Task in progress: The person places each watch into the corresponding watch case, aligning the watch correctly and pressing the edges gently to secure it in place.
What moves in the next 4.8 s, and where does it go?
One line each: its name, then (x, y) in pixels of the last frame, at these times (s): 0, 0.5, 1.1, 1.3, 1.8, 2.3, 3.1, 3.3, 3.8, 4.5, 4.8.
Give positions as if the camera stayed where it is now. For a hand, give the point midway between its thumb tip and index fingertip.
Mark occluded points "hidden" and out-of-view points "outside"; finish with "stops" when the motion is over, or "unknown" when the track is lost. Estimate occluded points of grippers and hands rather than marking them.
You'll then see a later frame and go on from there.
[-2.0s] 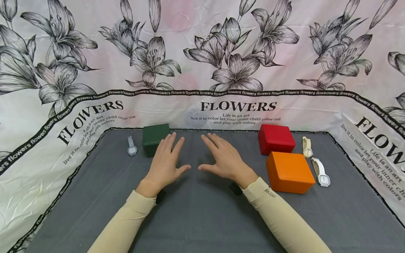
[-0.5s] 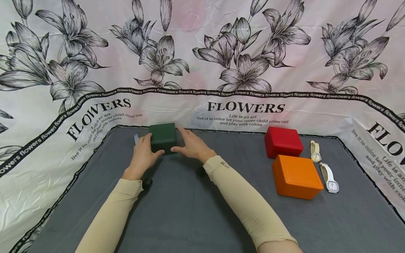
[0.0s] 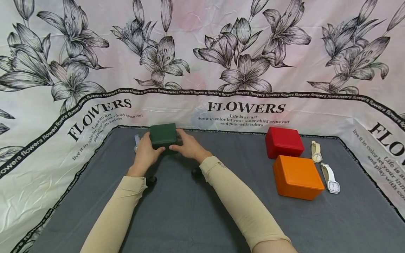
dark green watch box: (163, 136) (163, 136) (170, 138) (174, 138) (186, 140) (196, 142) (200, 148) stops
left hand: (161, 139) (161, 141) (169, 143) (173, 143) (183, 145) (192, 147) (194, 152) stops
right hand: (176, 137) (177, 137) (183, 139) (187, 140) (198, 142) (208, 146) (211, 149) stops

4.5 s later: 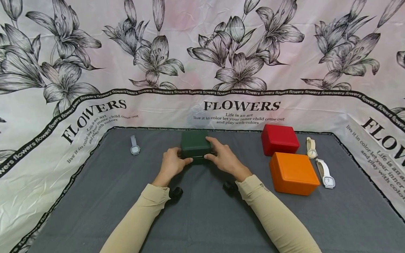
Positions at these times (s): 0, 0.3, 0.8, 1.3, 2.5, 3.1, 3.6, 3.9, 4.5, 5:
dark green watch box: (196, 147) (195, 146) (195, 145) (194, 146) (194, 142) (194, 139) stops
right hand: (208, 146) (208, 147) (207, 148) (206, 149) (205, 125) (203, 115) (204, 113) (207, 115) (208, 131) (201, 143)

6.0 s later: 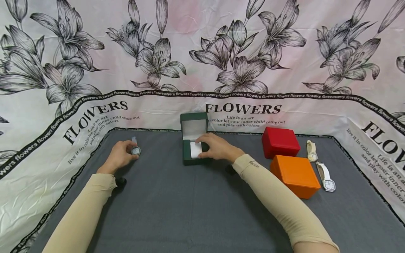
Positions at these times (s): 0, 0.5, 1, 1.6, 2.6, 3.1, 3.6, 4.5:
light blue wristwatch: (136, 150) (138, 148) (139, 146) (161, 148) (194, 148) (199, 148) (197, 149) (194, 154)
white watch cushion: (196, 150) (196, 149) (196, 148) (197, 145) (204, 150) (205, 151) (206, 151) (203, 152)
left hand: (141, 151) (142, 150) (143, 149) (164, 149) (194, 147) (199, 149) (200, 151) (200, 153)
right hand: (200, 149) (199, 149) (199, 148) (200, 145) (209, 148) stops

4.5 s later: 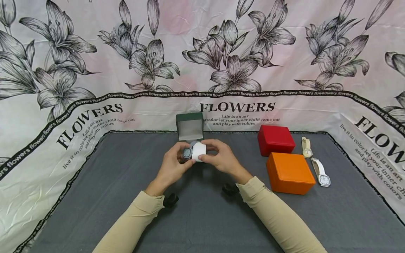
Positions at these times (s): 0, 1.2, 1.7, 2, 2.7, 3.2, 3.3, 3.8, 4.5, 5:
light blue wristwatch: (187, 153) (186, 152) (190, 154) (191, 155) (194, 159) stops
right hand: (204, 149) (202, 149) (201, 150) (201, 152) (203, 155) (203, 155) (203, 155) stops

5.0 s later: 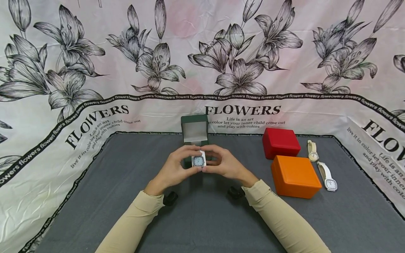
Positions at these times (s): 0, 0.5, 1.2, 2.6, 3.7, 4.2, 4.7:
dark green watch box: (195, 137) (195, 137) (195, 137) (195, 137) (196, 141) (196, 143) (196, 147)
light blue wristwatch: (199, 161) (196, 156) (197, 157) (198, 148) (197, 153) stops
white watch cushion: (202, 159) (200, 161) (200, 161) (198, 151) (199, 156) stops
left hand: (205, 161) (202, 156) (202, 157) (200, 150) (192, 154) stops
right hand: (204, 159) (203, 159) (203, 159) (201, 149) (207, 119) (206, 119) (207, 130)

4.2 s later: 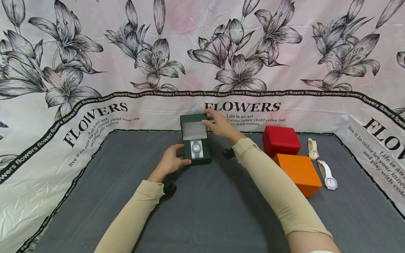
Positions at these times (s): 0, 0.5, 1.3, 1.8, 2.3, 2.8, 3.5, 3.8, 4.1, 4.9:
dark green watch box: (196, 140) (196, 144) (196, 146) (197, 147) (197, 147) (197, 148) (195, 147) (187, 147) (174, 145) (152, 142)
left hand: (191, 152) (190, 153) (191, 154) (191, 153) (192, 154) (191, 153) (188, 149) (180, 147) (168, 146) (145, 142)
right hand: (205, 116) (207, 127) (207, 141) (208, 148) (209, 151) (211, 148) (207, 147) (200, 146) (187, 145) (164, 141)

